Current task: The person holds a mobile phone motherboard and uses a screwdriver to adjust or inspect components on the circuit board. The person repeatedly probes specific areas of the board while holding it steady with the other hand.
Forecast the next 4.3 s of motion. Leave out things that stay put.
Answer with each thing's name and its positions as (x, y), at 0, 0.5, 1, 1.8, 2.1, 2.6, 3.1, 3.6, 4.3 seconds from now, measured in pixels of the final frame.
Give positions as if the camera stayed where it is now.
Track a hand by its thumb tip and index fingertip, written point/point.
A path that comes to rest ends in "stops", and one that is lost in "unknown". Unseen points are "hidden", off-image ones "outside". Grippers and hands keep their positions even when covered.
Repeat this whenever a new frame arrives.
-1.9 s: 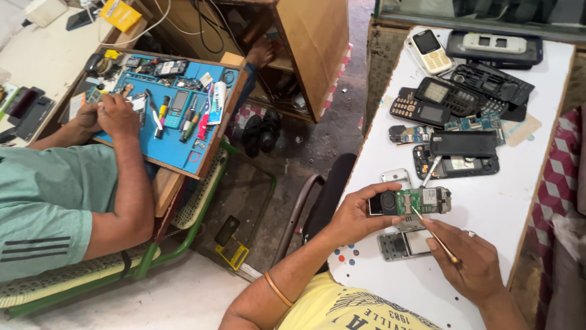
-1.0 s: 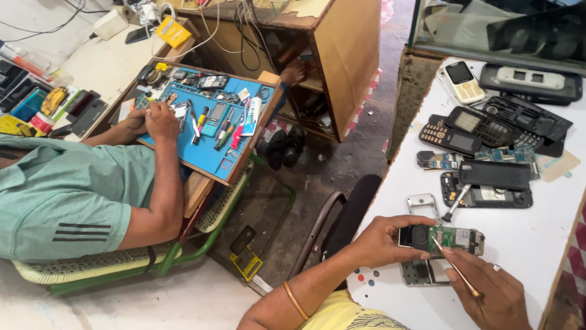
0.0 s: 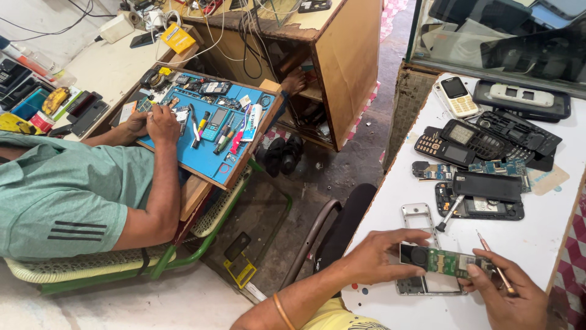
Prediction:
green phone motherboard: (445, 262) (428, 269) (429, 269) (428, 268) (430, 270) (428, 268) (439, 269) (438, 262) (439, 267)
copper-coloured precision screwdriver: (496, 264) (476, 276) (477, 277) (477, 276) (481, 278) (477, 276) (489, 275) (486, 268) (482, 269)
left hand: (419, 275)/(428, 236) (325, 257)/(327, 246) (324, 281)/(323, 274) (330, 264)/(330, 256) (333, 276)/(333, 268) (326, 273)/(331, 275) (326, 260)/(329, 251) (327, 268)/(331, 258) (344, 228)/(343, 221)
right hand: (473, 269)/(476, 253) (449, 283)/(454, 268) (452, 281)/(457, 267) (451, 282)/(458, 266) (454, 283)/(462, 267) (452, 281)/(459, 266) (467, 282)/(476, 272) (467, 276)/(474, 265) (461, 276)/(466, 266)

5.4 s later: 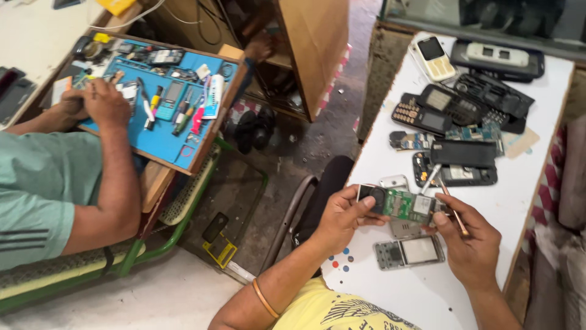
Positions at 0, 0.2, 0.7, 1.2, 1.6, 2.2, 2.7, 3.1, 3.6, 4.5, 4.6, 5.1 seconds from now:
copper-coloured precision screwdriver: (452, 205) (452, 207) (449, 204) (446, 205) (442, 209) (441, 209) stops
left hand: (370, 200)/(378, 196) (367, 195)/(377, 191) (366, 196)/(374, 186) (373, 195)/(375, 174) (380, 205)/(380, 178) (379, 203)/(381, 182) stops
right hand: (438, 216)/(440, 196) (434, 218)/(440, 195) (416, 224)/(436, 192) (410, 226)/(428, 195) (408, 232)/(425, 201) (410, 228)/(426, 196) (411, 228)/(425, 196) (410, 228)/(428, 195) stops

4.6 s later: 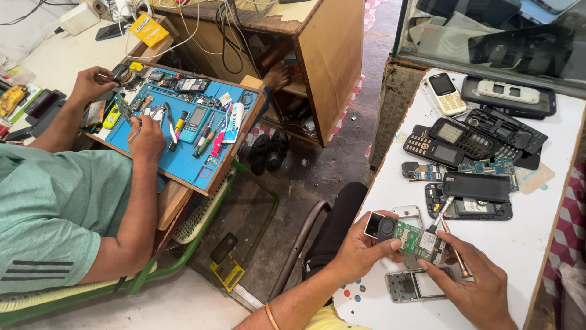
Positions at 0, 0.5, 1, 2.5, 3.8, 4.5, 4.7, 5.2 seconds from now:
green phone motherboard: (407, 237) (406, 238) (406, 238) (407, 237) (405, 239) (404, 242) (406, 240) (401, 225)
copper-coloured precision screwdriver: (454, 248) (454, 248) (454, 248) (455, 247) (455, 249) (453, 249) (455, 245) (472, 250)
left hand: (396, 243)/(396, 221) (396, 243)/(395, 221) (396, 243)/(396, 221) (397, 243)/(397, 220) (402, 252)/(394, 211) (389, 235)/(393, 224) (388, 233)/(391, 224) (384, 229)/(381, 216)
right hand: (425, 266)/(444, 232) (425, 266)/(443, 231) (425, 267)/(443, 232) (426, 266)/(444, 231) (427, 268)/(444, 233) (425, 270)/(441, 236) (429, 266)/(445, 232) (457, 253)/(461, 234)

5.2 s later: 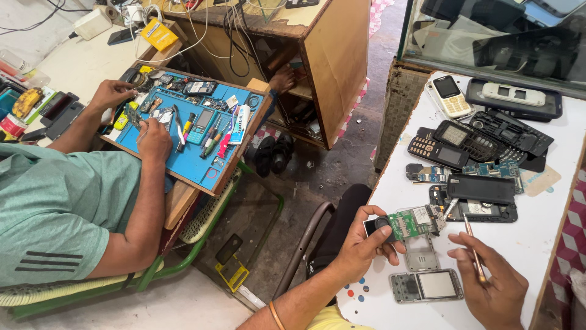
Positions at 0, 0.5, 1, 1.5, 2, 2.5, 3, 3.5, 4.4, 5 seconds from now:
green phone motherboard: (403, 225) (404, 220) (406, 225) (406, 227) (410, 233) (407, 231) (400, 224) (402, 229) (403, 227) (409, 235)
copper-coloured precision screwdriver: (473, 249) (468, 267) (448, 261) (443, 264) (443, 259) (445, 265) (451, 261) (447, 263) (448, 263) (441, 263)
left hand: (386, 229)/(383, 216) (388, 230)/(392, 215) (385, 228)/(388, 226) (387, 232)/(390, 223) (393, 239)/(396, 228) (390, 237)/(392, 227) (384, 228)/(390, 221) (385, 231)/(389, 219) (386, 229)/(390, 219) (393, 238)/(396, 226)
right hand: (459, 252)/(463, 234) (467, 265)/(462, 250) (439, 262)/(437, 243) (435, 267)/(435, 251) (436, 263)/(436, 246) (438, 264)/(437, 250) (444, 260)/(444, 248) (440, 262)/(440, 248) (443, 263)/(441, 251) (434, 263)/(434, 248)

